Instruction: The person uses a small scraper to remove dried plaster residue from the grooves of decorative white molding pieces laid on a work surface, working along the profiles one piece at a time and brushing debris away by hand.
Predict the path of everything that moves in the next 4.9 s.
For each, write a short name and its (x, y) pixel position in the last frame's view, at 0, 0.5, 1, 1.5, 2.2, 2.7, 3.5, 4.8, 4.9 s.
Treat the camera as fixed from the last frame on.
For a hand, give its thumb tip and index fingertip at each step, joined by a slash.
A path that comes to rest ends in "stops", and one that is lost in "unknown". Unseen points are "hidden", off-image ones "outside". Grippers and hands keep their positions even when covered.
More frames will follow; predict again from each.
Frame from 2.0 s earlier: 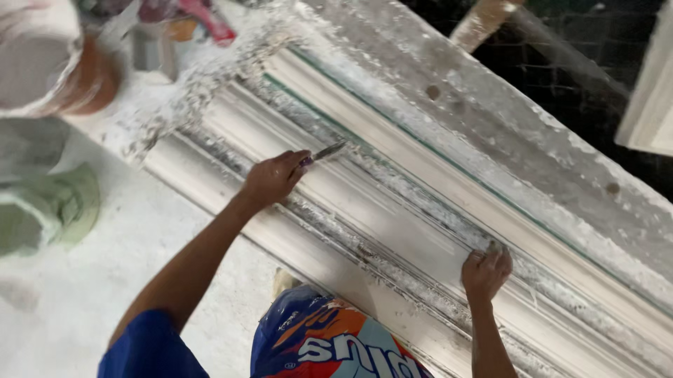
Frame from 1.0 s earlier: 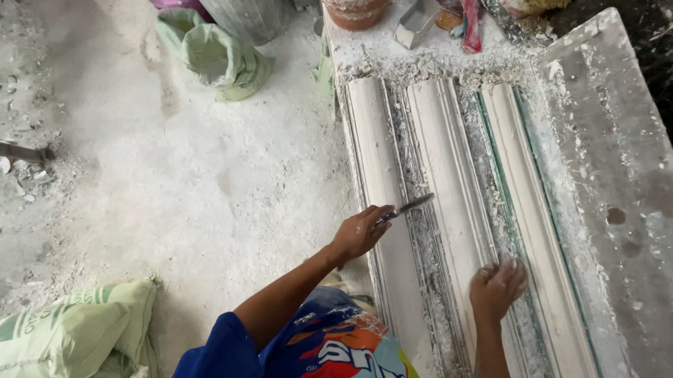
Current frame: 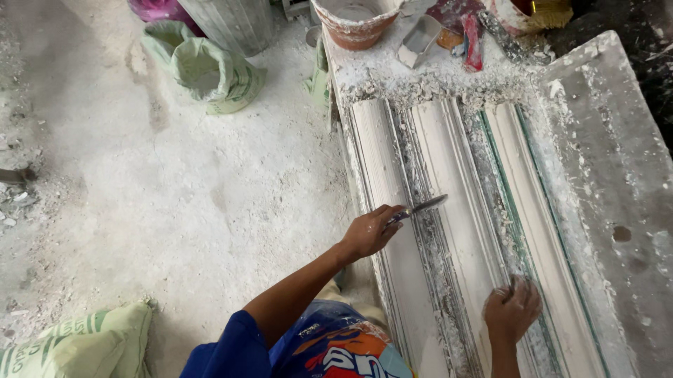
small metal scraper with purple handle: (413, 211) (420, 213) (439, 193) (510, 215) (515, 242) (527, 275) (527, 262) (536, 297) (530, 295)
left hand: (399, 226)/(403, 207) (406, 226)/(411, 209) (422, 199)/(435, 186) (499, 202)/(522, 213) (516, 232)/(505, 223) (522, 260)/(529, 273) (525, 251)/(525, 257) (536, 297)/(526, 291) (531, 293)/(510, 276)
right hand: (507, 286)/(519, 275) (507, 288)/(522, 278) (529, 367)/(548, 359) outside outside outside outside outside outside

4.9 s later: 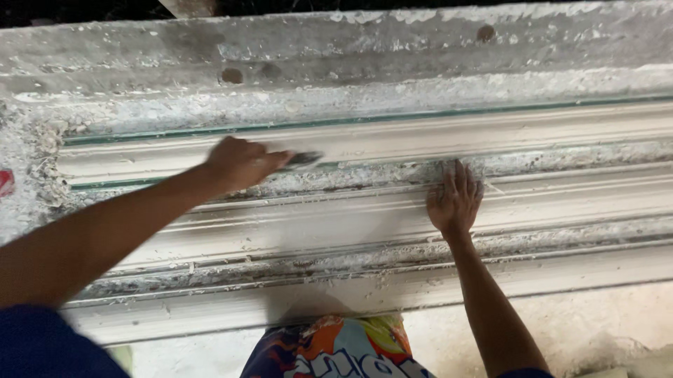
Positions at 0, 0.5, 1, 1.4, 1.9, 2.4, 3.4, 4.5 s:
small metal scraper with purple handle: (292, 160) (326, 160) (369, 161) (328, 163) (337, 162) (341, 160) (376, 154) (340, 155)
left hand: (286, 164)/(272, 172) (309, 161)/(319, 163) (368, 169)/(383, 158) (306, 173)/(327, 160) (308, 172)/(334, 162) (310, 172)/(334, 158) (370, 159)/(359, 162) (314, 166)/(330, 152)
right hand: (437, 190)/(447, 167) (436, 194)/(448, 167) (433, 192)/(445, 170) (433, 195)/(444, 172) (434, 198)/(447, 172) (435, 202)/(445, 176) (432, 194)/(447, 168) (529, 171)/(534, 155)

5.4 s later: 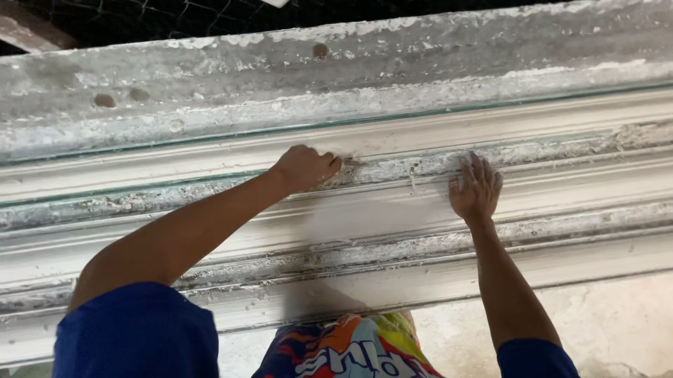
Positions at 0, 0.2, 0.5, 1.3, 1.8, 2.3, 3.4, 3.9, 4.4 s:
small metal scraper with purple handle: (342, 163) (292, 172) (408, 164) (369, 160) (476, 140) (461, 140) (538, 135) (566, 131) (546, 133)
left hand: (325, 171)/(341, 157) (265, 186)/(282, 169) (387, 173)/(384, 170) (349, 177)/(361, 165) (467, 143)/(467, 145) (447, 147)/(445, 144) (526, 137)/(523, 140) (555, 130)/(547, 132) (534, 138)/(538, 132)
right hand: (453, 175)/(464, 157) (453, 176)/(464, 158) (451, 179)/(463, 161) (450, 183)/(461, 164) (447, 191)/(450, 173) (558, 162)/(564, 146) (558, 167)/(568, 152) stops

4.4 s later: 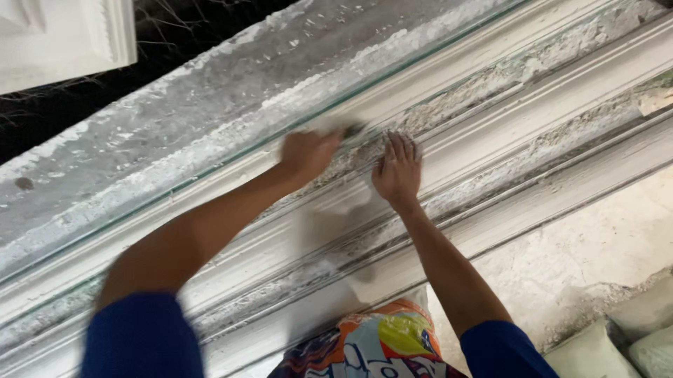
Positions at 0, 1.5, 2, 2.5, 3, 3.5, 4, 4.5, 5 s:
small metal scraper with purple handle: (346, 132) (373, 128) (432, 90) (457, 75) (450, 95) (472, 68) (451, 78) (462, 82) (464, 80)
left hand: (333, 143)/(340, 133) (363, 142)/(365, 127) (420, 103)/(421, 99) (444, 92)/(451, 77) (438, 108)/(448, 95) (467, 67)/(462, 70) (441, 95)/(450, 86) (448, 98)/(458, 83) (445, 95)/(459, 77)
right hand: (381, 160)/(387, 136) (487, 102)/(494, 75) (475, 110)/(478, 88) (565, 60)/(573, 33) (567, 75)/(574, 47) (572, 70)/(580, 40) (595, 49)/(616, 23) stops

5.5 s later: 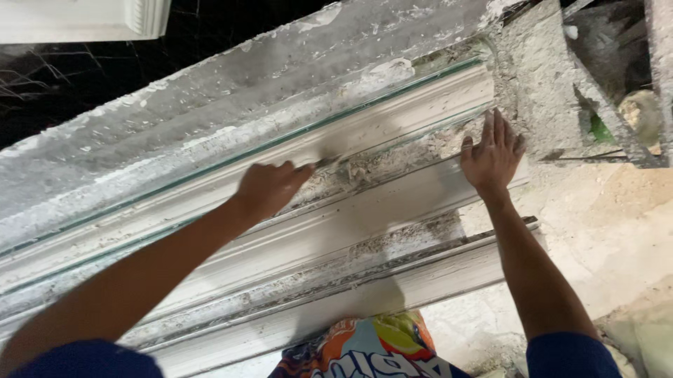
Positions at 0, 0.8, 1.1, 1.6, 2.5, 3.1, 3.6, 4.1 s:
small metal scraper with purple handle: (316, 165) (360, 145) (416, 120) (321, 165) (396, 151) (484, 116) (363, 203) (198, 359)
left hand: (304, 178)/(316, 165) (347, 153)/(357, 144) (398, 135)/(399, 131) (306, 183)/(319, 166) (369, 168)/(390, 147) (467, 134)/(464, 130) (360, 227)/(355, 203) (217, 369)/(199, 364)
right hand: (468, 137)/(490, 111) (464, 138)/(485, 114) (465, 136)/(477, 124) (464, 139)/(475, 131) (468, 139)/(472, 134) (470, 142)/(473, 141) (477, 127)/(474, 124) (291, 225)/(303, 221)

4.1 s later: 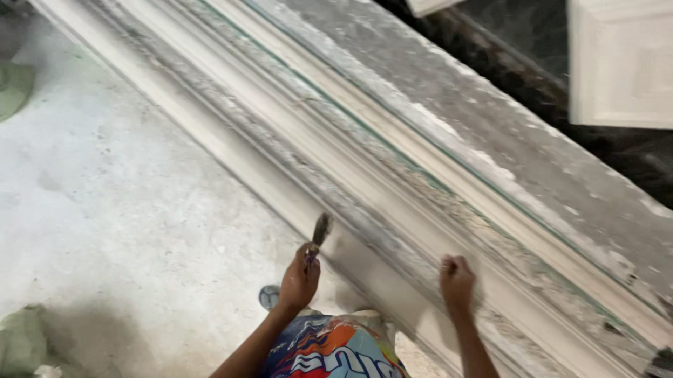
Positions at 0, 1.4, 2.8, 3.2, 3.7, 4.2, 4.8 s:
small metal scraper with purple handle: (317, 242) (158, 79) (152, 10) outside outside outside outside
left hand: (316, 262)/(311, 244) (154, 76)/(165, 86) (145, 21)/(148, 19) outside outside outside outside
right hand: (447, 257)/(450, 265) (172, 80)/(176, 65) (142, 9)/(158, 12) outside/(132, 3) outside/(141, 12) outside (202, 62)/(210, 54)

